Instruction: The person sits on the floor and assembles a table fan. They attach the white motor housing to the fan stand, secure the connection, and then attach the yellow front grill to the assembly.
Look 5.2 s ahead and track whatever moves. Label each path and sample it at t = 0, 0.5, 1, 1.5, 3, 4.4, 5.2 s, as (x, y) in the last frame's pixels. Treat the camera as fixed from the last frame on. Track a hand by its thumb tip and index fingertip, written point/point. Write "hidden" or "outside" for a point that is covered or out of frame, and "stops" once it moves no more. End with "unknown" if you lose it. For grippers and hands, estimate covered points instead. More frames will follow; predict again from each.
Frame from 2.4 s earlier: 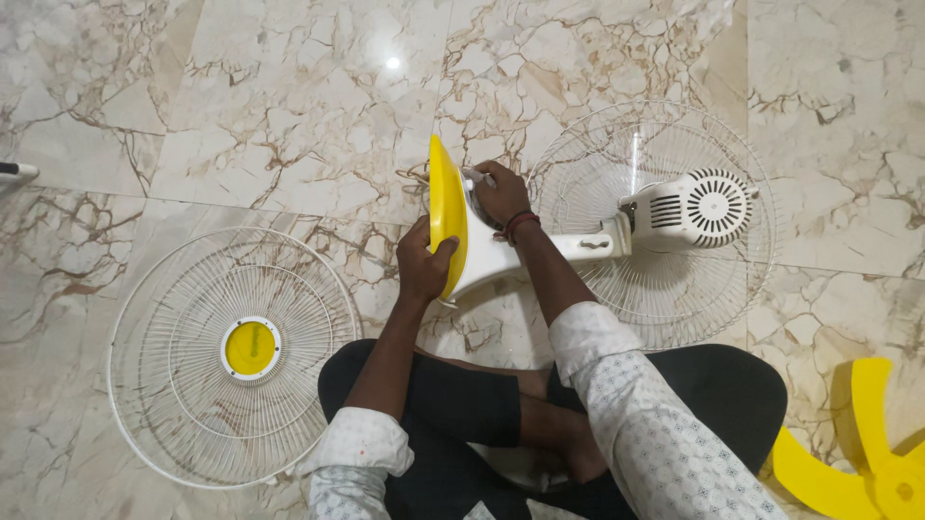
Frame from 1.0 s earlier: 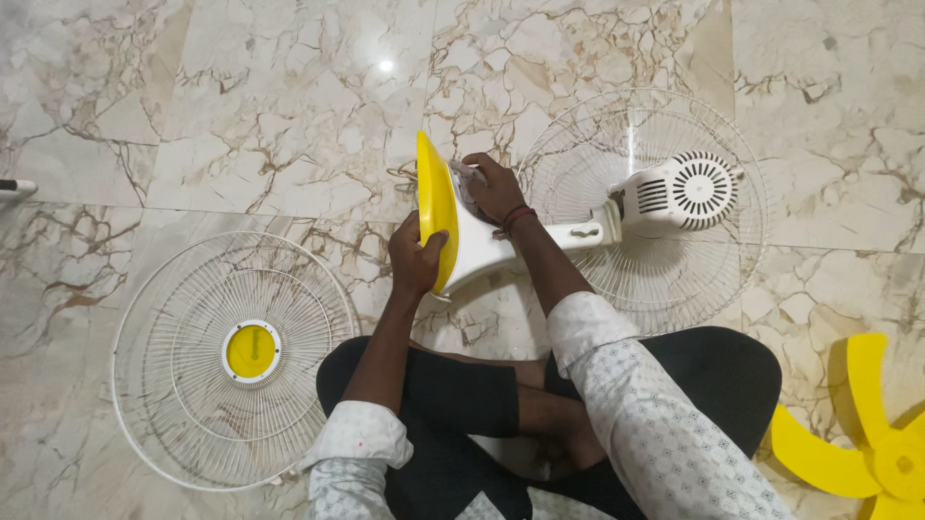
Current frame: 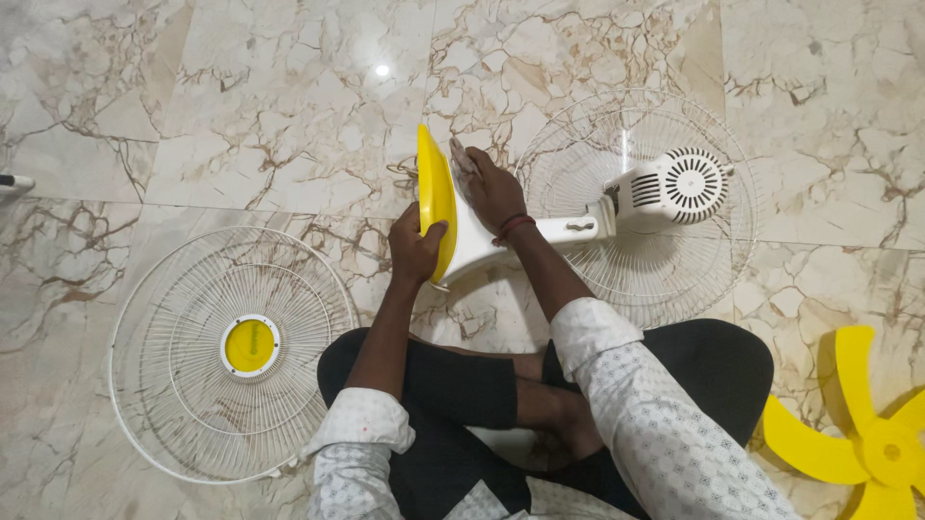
small grey cleaning cloth: (462, 159) (460, 165) (459, 164) (488, 154) (467, 182) (481, 181) (472, 183)
right hand: (470, 182)/(466, 153) (470, 183)/(464, 154) (470, 183)/(467, 156) (487, 170)/(497, 143) (467, 194)/(471, 170) (483, 194)/(487, 164) (476, 197)/(471, 159)

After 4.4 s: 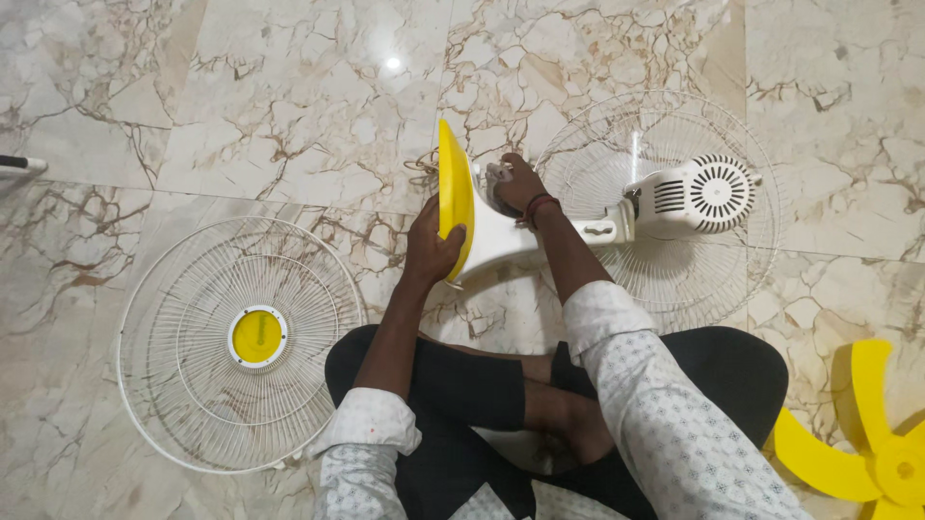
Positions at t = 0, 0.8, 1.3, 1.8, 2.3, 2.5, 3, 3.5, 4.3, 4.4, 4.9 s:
small grey cleaning cloth: (496, 176) (488, 178) (477, 182) (475, 162) (472, 148) (474, 155) (486, 199) (485, 225) (467, 148) (468, 148) (474, 158)
left hand: (460, 227)/(456, 196) (458, 222)/(456, 195) (457, 223)/(457, 199) (461, 230)/(462, 214) (460, 226)/(459, 207) (459, 225)/(458, 208) (457, 210)/(462, 213) stops
right hand: (497, 189)/(502, 159) (491, 193)/(488, 155) (491, 210)/(478, 182) (483, 185)/(471, 160) (474, 161)/(468, 146) (478, 175)/(471, 153) (484, 238)/(477, 212) (484, 267)/(477, 236) (474, 154)/(463, 141) (471, 155)/(460, 141) (478, 171)/(469, 156)

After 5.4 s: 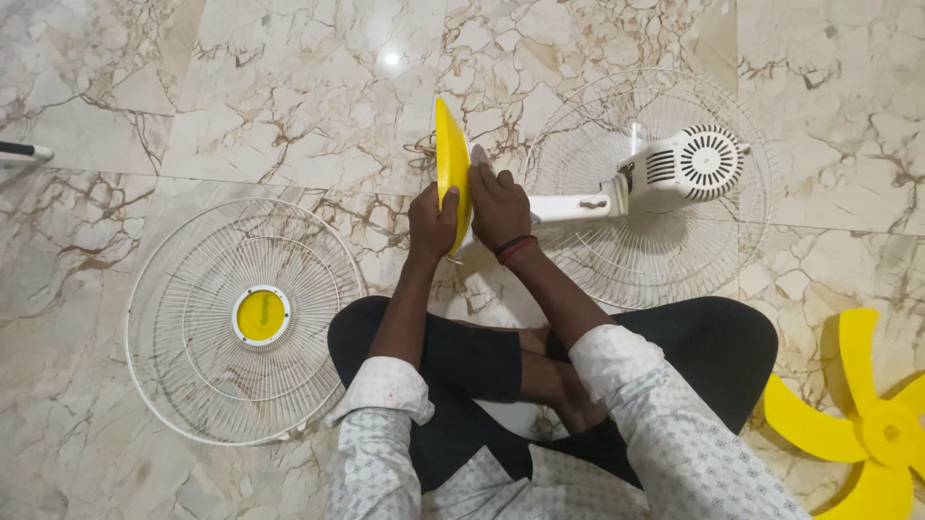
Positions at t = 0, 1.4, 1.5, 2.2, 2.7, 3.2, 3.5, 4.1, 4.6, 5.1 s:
small grey cleaning cloth: (478, 156) (478, 230) (482, 222) (573, 198) (522, 210) (480, 222) (476, 233) (485, 206) (491, 188) hidden
right hand: (478, 198)/(473, 168) (497, 265)/(474, 241) (502, 256)/(481, 233) (574, 240)/(566, 207) (519, 254)/(514, 219) (476, 270)/(472, 234) (471, 278)/(466, 241) (480, 254)/(475, 216) (487, 217)/(484, 189) (494, 187)/(500, 199)

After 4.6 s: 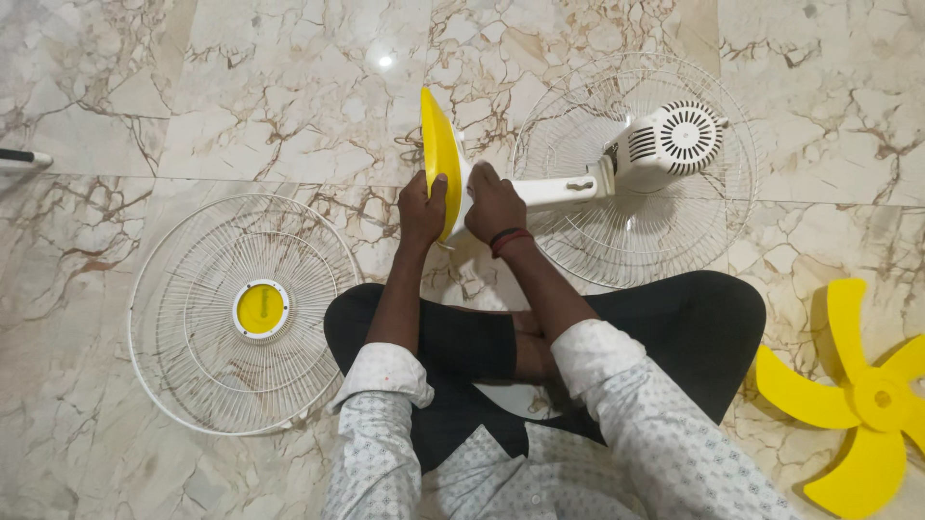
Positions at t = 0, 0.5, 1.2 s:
right hand: (476, 200)/(472, 172) (482, 170)/(489, 183) (481, 182)/(485, 175)

